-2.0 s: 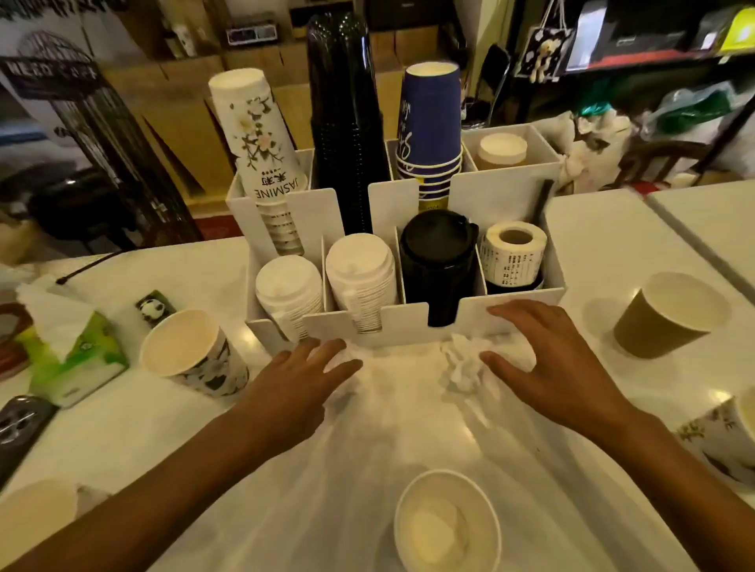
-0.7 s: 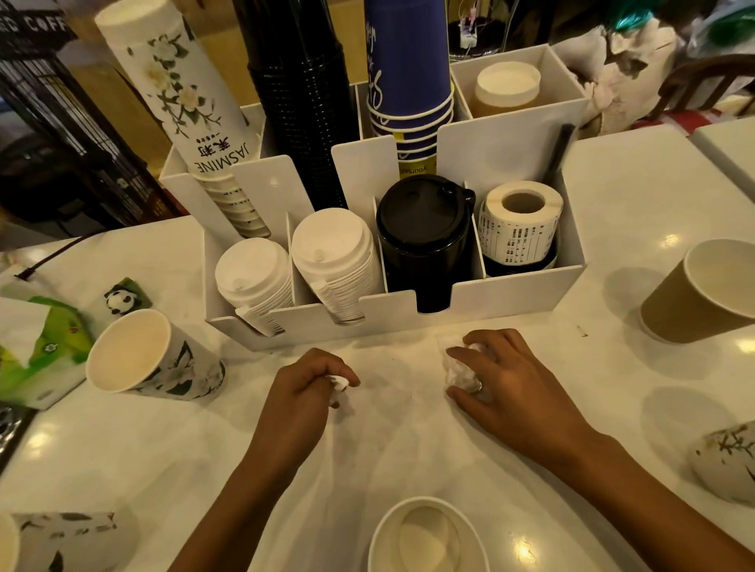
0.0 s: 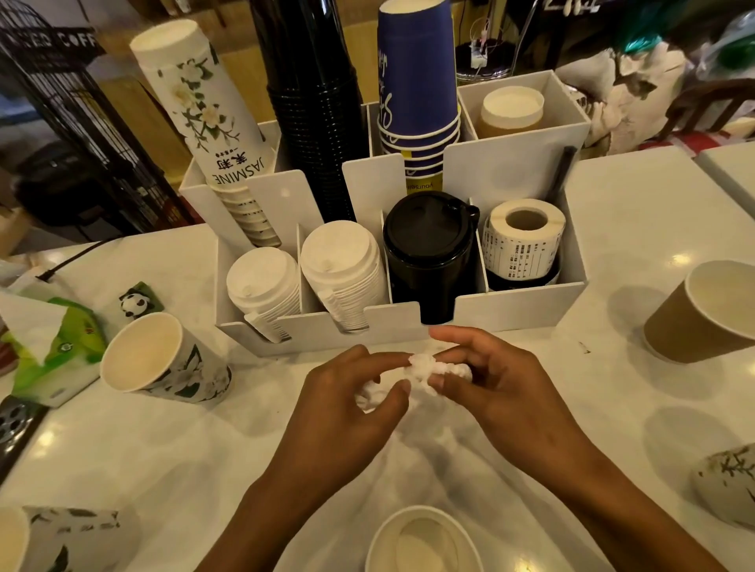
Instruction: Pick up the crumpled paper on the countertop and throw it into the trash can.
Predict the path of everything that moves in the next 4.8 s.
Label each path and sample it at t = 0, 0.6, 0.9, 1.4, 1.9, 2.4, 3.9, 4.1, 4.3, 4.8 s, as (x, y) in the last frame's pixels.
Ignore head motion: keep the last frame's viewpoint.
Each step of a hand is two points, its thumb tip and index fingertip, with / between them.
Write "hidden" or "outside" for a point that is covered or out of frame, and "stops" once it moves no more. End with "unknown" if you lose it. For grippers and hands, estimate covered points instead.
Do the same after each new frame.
crumpled white paper: (370, 395) (381, 506) outside hidden hidden hidden (560, 508) (549, 499) (546, 498) (547, 515)
crumpled white paper: (434, 372) (418, 418) (418, 562) outside hidden hidden (603, 541) (600, 535) (601, 539) (588, 542)
left hand: (412, 380)/(424, 357) (422, 429)/(404, 412) (414, 557)/(411, 531) outside outside outside (544, 497)/(540, 490) (533, 487)/(534, 484) (532, 489)/(528, 480) (533, 518)/(531, 483)
right hand: (428, 373)/(427, 331) (423, 408)/(412, 394) outside/(388, 515) outside outside outside (600, 538)/(592, 534) (598, 533)/(592, 531) (598, 535)/(593, 534) (588, 538)/(577, 533)

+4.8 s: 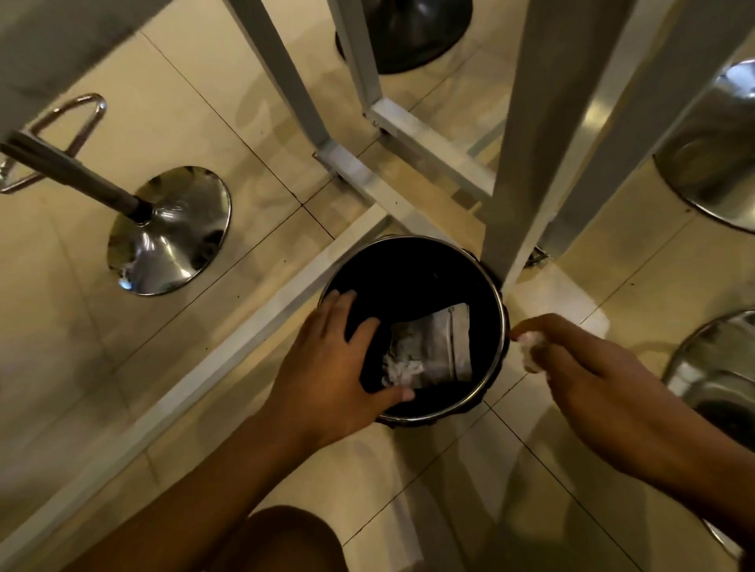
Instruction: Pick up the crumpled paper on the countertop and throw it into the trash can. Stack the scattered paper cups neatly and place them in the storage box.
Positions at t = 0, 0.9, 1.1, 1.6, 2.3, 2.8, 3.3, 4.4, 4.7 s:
crumpled white paper: (531, 350) (396, 378) (409, 393) hidden hidden hidden hidden hidden hidden
left hand: (406, 390)/(377, 319) (397, 411)/(347, 314) (418, 464)/(367, 355) unknown
right hand: (527, 341)/(499, 348) (406, 374)/(416, 353) (485, 391)/(487, 336) unknown

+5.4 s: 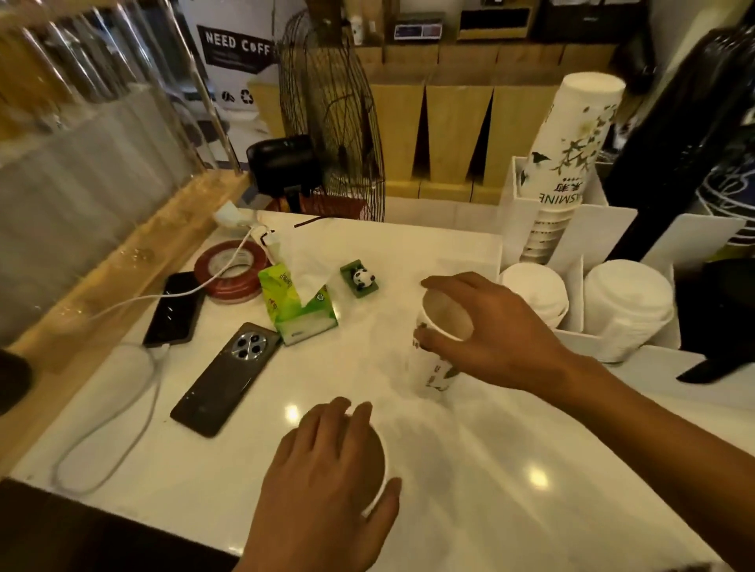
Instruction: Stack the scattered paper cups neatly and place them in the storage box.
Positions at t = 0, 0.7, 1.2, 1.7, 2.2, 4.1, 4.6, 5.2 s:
white jasmine-print paper cup: (441, 342) (500, 465) (558, 558) (543, 511) (475, 431) (537, 451) (547, 451) (558, 450)
white jasmine-print paper cup: (366, 466) (366, 466) (366, 466) (345, 474) (348, 529) hidden hidden (558, 501)
left hand: (401, 497)/(365, 425) outside/(379, 439) outside/(330, 532) (392, 539)/(319, 440) (352, 561)/(344, 458) unknown
right hand: (420, 329)/(424, 280) (635, 439)/(564, 365) (711, 541)/(635, 478) (697, 503)/(648, 453) (562, 389)/(529, 361) (509, 449)/(532, 400) (538, 454)/(557, 416) outside

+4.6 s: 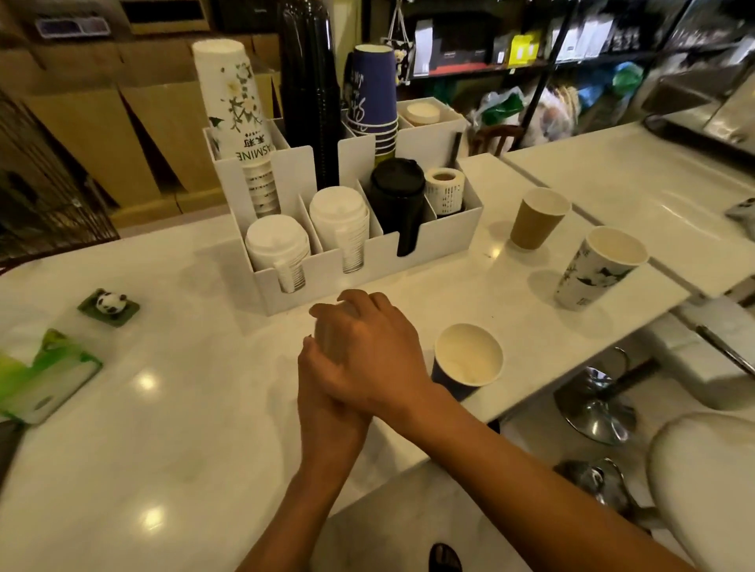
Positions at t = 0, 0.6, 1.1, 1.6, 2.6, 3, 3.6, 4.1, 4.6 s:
white jasmine-print paper cup: (324, 343) (342, 340) (338, 340) (340, 339) (354, 346) (362, 355) (356, 360) (346, 374) hidden
white jasmine-print paper cup: hidden (352, 374) (355, 370) (360, 370) (368, 380) (358, 379) (353, 382) (344, 387) (345, 385)
white jasmine-print paper cup: (599, 268) (599, 268) (599, 268) (601, 265) (411, 258) (369, 285) (353, 314) (346, 338) (325, 327)
right hand: (306, 344)/(315, 313) (432, 315)/(424, 255) (611, 254)/(617, 212) (619, 262)/(607, 224) (456, 180)/(411, 167) (355, 241)/(341, 199) (330, 316)/(316, 265) (326, 353)/(310, 302) (308, 328)/(309, 307)

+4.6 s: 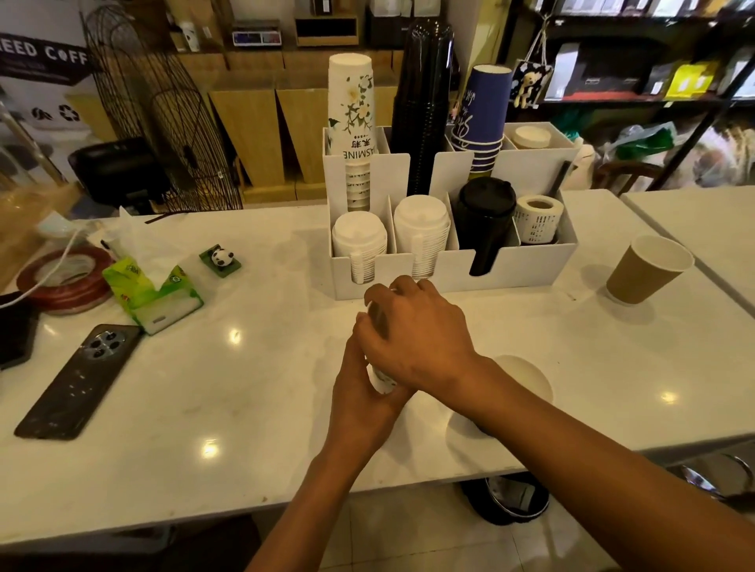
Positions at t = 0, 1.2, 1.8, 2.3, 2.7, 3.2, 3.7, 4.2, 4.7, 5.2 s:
white jasmine-print paper cup: hidden (404, 377) (491, 327) (459, 368) (398, 316) (307, 301) (327, 252) (351, 97) (358, 38) (352, 127)
white jasmine-print paper cup: (381, 379) (410, 387) (440, 311) (418, 303) (370, 241) (308, 218) (321, 168) outside outside (351, 57)
white jasmine-print paper cup: (377, 321) (404, 343) (510, 330) (468, 385) (403, 331) (306, 324) (327, 269) (349, 113) (354, 55) (352, 140)
left hand: (423, 364)/(377, 325) (376, 338)/(377, 322) (453, 345)/(440, 338) (449, 315)/(398, 300) (381, 253)/(349, 228) (290, 219)/(332, 229) (307, 200)/(321, 188) (335, 230)/(309, 198) (366, 275)/(334, 237) (365, 279)/(332, 236)
right hand: (358, 315)/(367, 298) (437, 329)/(430, 329) (512, 337)/(492, 328) (502, 310)/(494, 284) (415, 219)/(395, 191) (313, 155)/(304, 160) (313, 96)/(308, 104) outside outside (342, 22)/(350, 3)

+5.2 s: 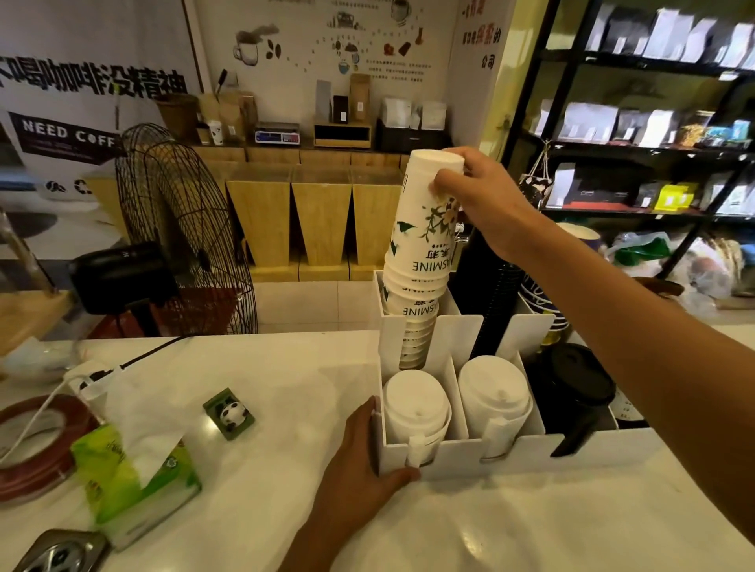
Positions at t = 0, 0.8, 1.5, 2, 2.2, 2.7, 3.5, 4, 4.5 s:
white jasmine-print paper cup: (415, 280) (403, 296) (412, 293) stops
white jasmine-print paper cup: (426, 213) (420, 229) (421, 236) stops
white jasmine-print paper cup: (414, 292) (404, 308) (411, 305) stops
left hand: (426, 472)/(377, 395) (424, 467)/(375, 395) (417, 470)/(378, 402) outside/(450, 546) outside outside outside outside/(710, 504) (596, 507)/(547, 476)
right hand: (428, 185)/(430, 161) (400, 218)/(435, 198) (441, 259)/(483, 214) outside outside outside outside outside/(734, 464) outside/(742, 256)

